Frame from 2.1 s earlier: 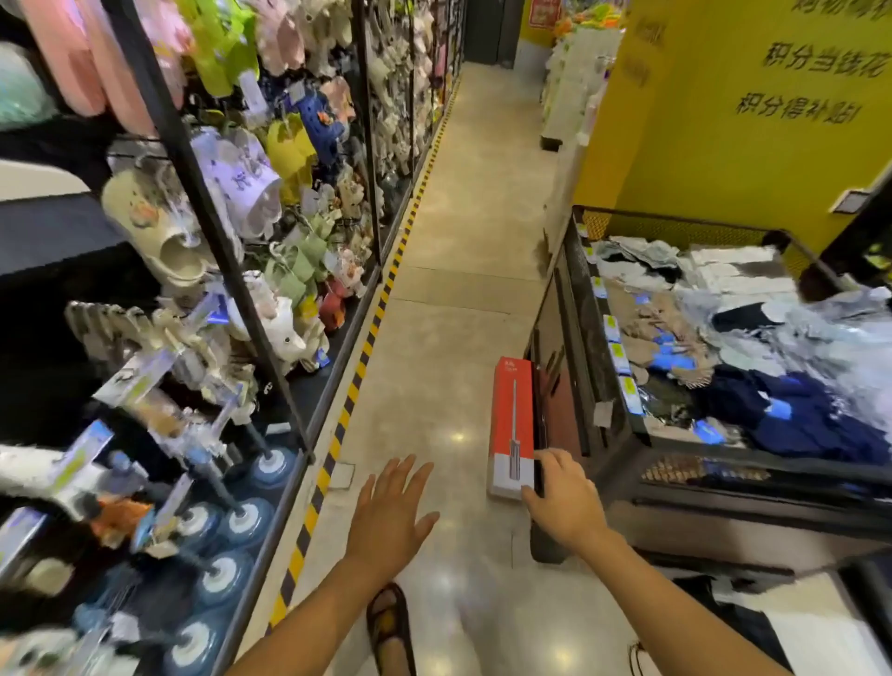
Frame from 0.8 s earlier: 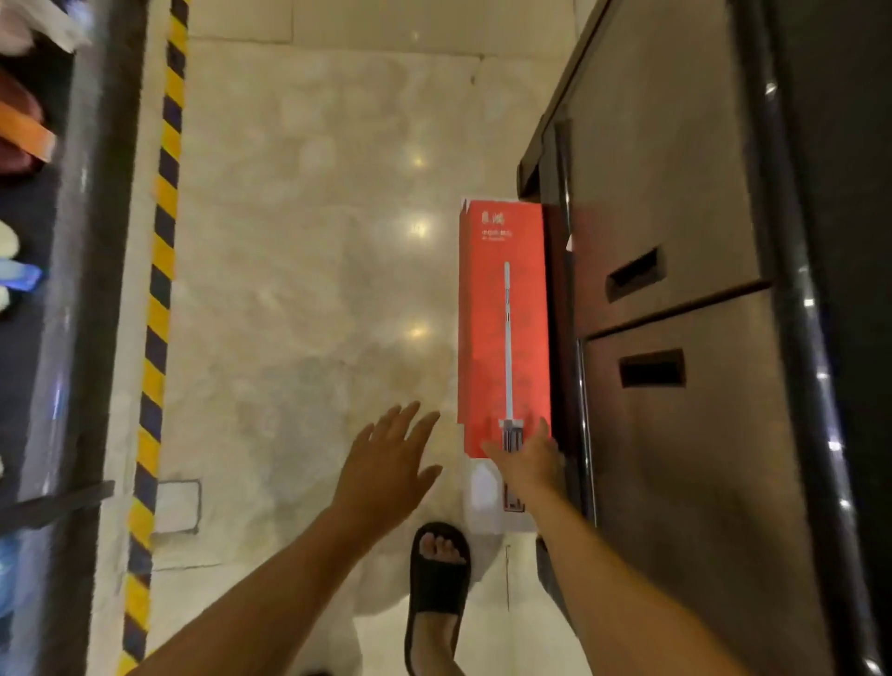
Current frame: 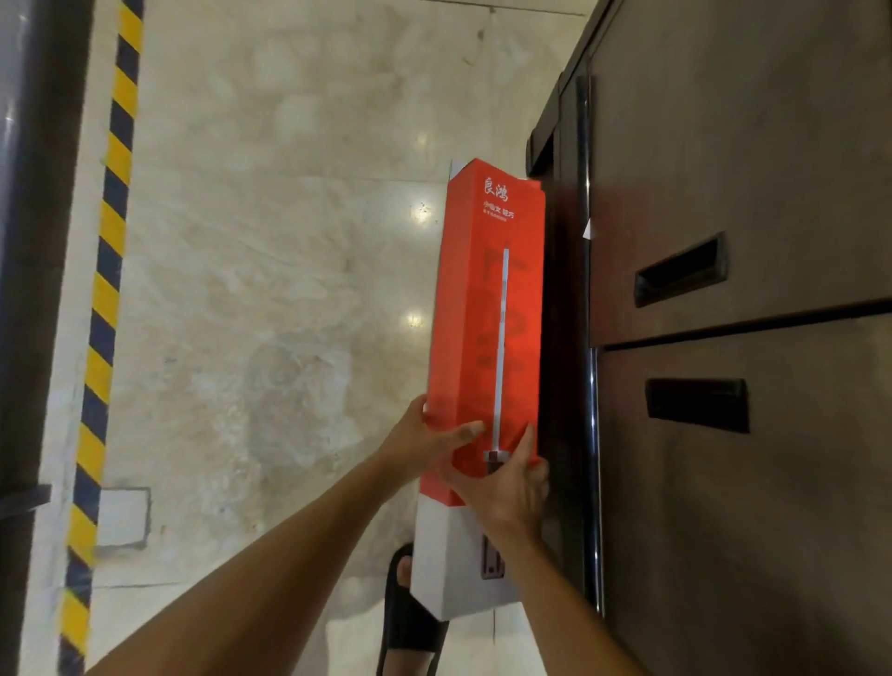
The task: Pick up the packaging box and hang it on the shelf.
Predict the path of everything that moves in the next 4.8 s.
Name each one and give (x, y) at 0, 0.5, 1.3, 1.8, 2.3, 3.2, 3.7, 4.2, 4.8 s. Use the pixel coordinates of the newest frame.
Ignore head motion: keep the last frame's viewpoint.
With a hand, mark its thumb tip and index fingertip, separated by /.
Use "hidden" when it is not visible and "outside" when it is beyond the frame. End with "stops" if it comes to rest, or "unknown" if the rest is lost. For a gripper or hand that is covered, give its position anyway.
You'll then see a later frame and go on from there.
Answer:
red and white mop box: (485, 383) (427, 378) hidden hidden hidden hidden hidden hidden hidden
left hand: (484, 422)/(432, 394) (420, 420)/(376, 392) unknown
right hand: (434, 466)/(534, 424) (438, 449)/(498, 406) unknown

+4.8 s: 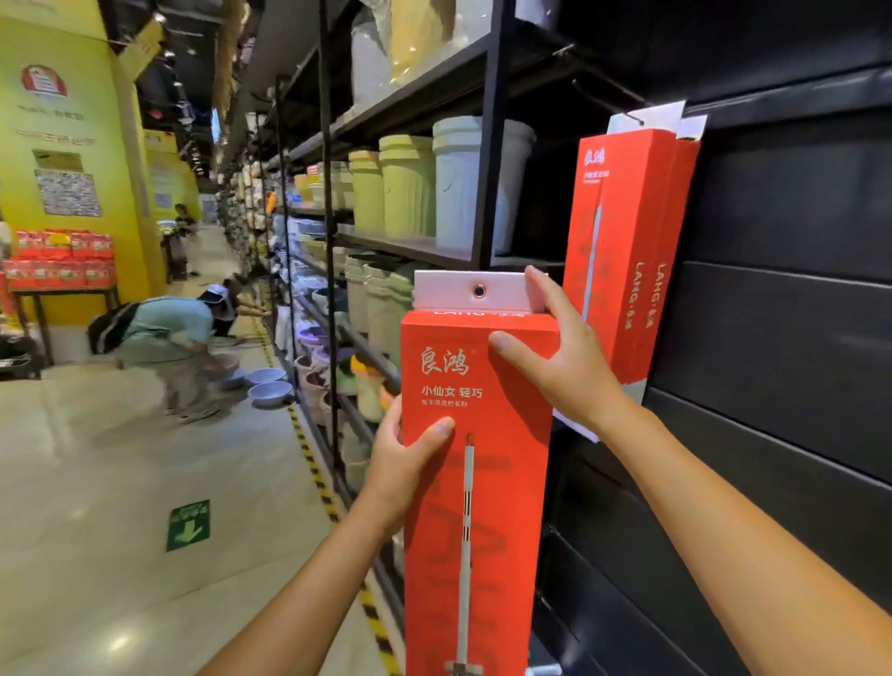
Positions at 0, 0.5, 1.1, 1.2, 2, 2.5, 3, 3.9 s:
red and white mop box: (471, 502) (514, 348) (537, 255) (539, 245) (558, 254) (574, 251) (574, 255) (561, 276)
left hand: (451, 421)/(433, 395) (506, 304)/(510, 295) (531, 187)/(536, 187) (534, 175)/(540, 176) (552, 182)/(562, 185) (566, 183)/(576, 188) (565, 185)/(574, 190) (618, 371)/(625, 330)
right hand: (495, 337)/(527, 266) (528, 233)/(573, 182) (549, 114)/(598, 59) (554, 101)/(605, 48) (583, 112)/(625, 80) (597, 122)/(645, 88) (590, 129)/(640, 96) (690, 394)/(740, 358)

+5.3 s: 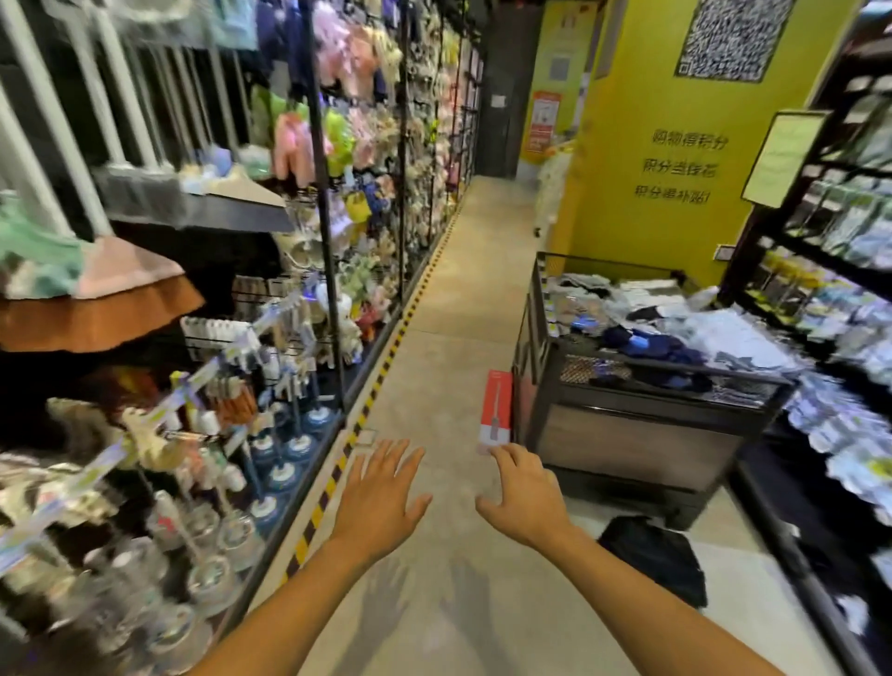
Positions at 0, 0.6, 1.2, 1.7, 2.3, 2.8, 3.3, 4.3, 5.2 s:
red and white mop box: (496, 410) (496, 410) (496, 410) (496, 410) (496, 410) (496, 407) (490, 402) (447, 325) (431, 280)
left hand: (434, 487)/(422, 444) (476, 382)/(471, 365) (479, 306)/(473, 302) (470, 308)/(468, 305) (470, 370)/(467, 365) (462, 411)/(460, 405) (465, 394)/(456, 392) (449, 314)/(435, 316) (432, 245)/(402, 254)
right hand: (475, 492)/(491, 446) (504, 374)/(516, 357) (499, 317)/(508, 314) (495, 309)/(502, 308) (487, 387)/(495, 388) (476, 414)/(505, 414) (474, 407)/(500, 405) (457, 311)/(478, 311) (432, 225)/(426, 230)

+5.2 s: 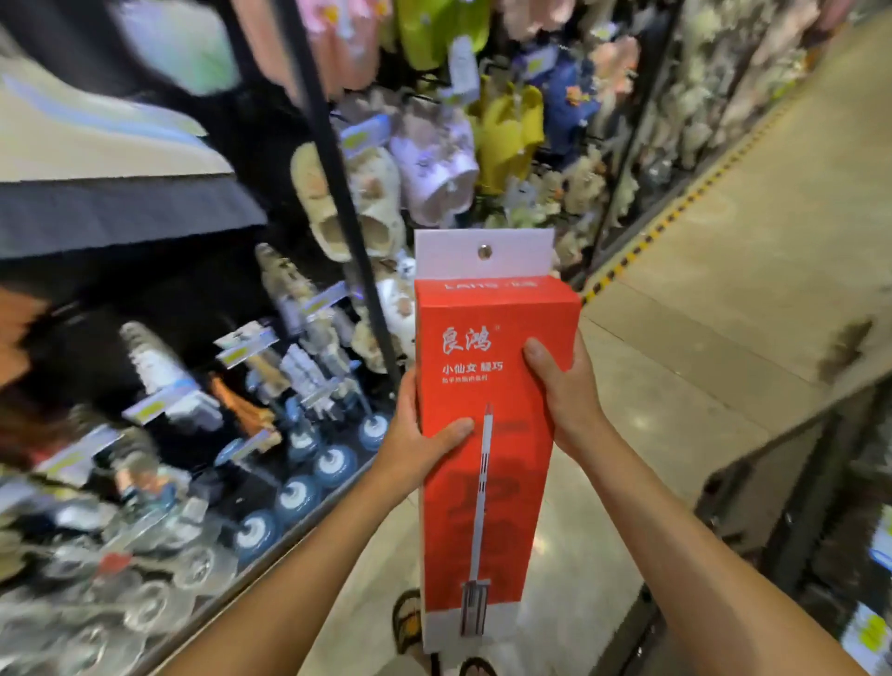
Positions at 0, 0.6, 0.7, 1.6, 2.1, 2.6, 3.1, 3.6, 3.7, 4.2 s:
red and white mop box: (484, 453) outside outside hidden hidden hidden hidden hidden hidden hidden
left hand: (472, 424)/(428, 370) outside outside unknown
right hand: (512, 345)/(524, 319) outside outside unknown

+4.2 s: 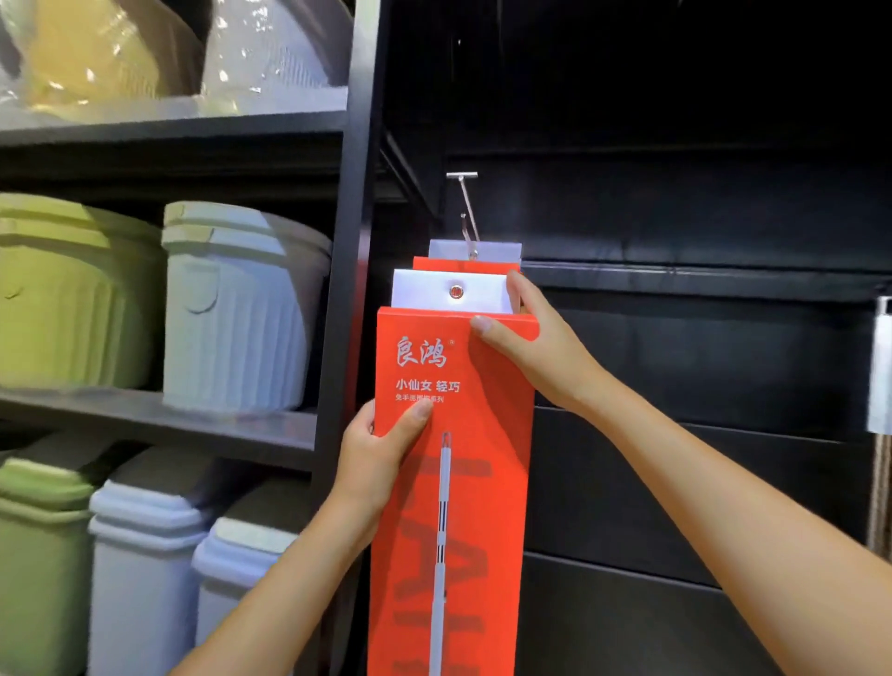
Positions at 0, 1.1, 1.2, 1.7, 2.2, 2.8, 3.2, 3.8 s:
red and white mop box: (446, 502) (450, 407) (449, 410) (442, 413) (444, 435) (436, 460) (434, 463) (426, 456)
left hand: (433, 399)/(425, 394) (434, 310)/(436, 323) (434, 308)/(436, 323) (424, 307)/(429, 322) (425, 347)/(435, 360) (426, 365)/(444, 392) stops
right hand: (468, 314)/(487, 278) (472, 237)/(503, 250) (473, 251)/(498, 251) (474, 282)/(502, 248) (511, 409)/(498, 401) (510, 428)/(489, 424) (510, 431)/(493, 425) (497, 436)/(479, 432)

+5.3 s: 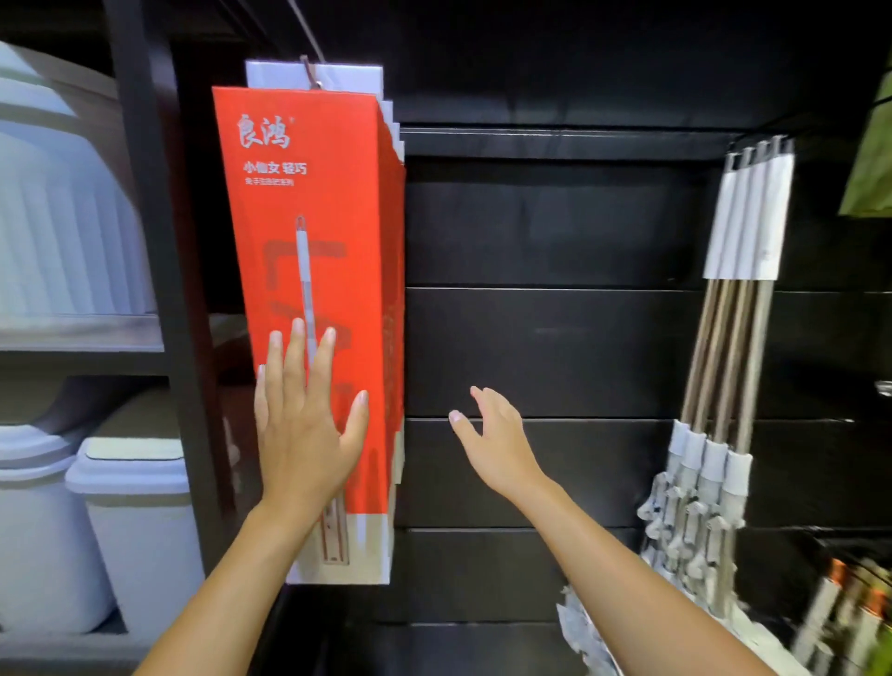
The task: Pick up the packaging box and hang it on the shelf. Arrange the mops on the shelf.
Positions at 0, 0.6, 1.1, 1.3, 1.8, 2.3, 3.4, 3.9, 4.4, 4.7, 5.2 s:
bunch of white steel-handled mops: (716, 432) (716, 432) (716, 432) (716, 432) (707, 442) (704, 449) (697, 459) (706, 456) (706, 463) (669, 485) (653, 490)
left hand: (357, 393)/(321, 331) (702, 549)/(678, 488) (772, 531)/(740, 487) (745, 491)/(710, 459) (675, 434)/(691, 439) (686, 434)/(680, 443) (681, 437)/(676, 448) (702, 436)/(692, 443) (711, 455)/(678, 460) (633, 568)/(606, 574) (603, 633)/(592, 660)
right hand: (457, 410)/(474, 384) (786, 543)/(784, 503) (834, 520)/(833, 493) (804, 469)/(801, 460) (745, 426)/(718, 444) (717, 424)/(685, 435) (710, 437)/(684, 443) (712, 431)/(677, 440) (717, 450)/(689, 453) (760, 559)/(754, 563) (759, 637)/(757, 634)

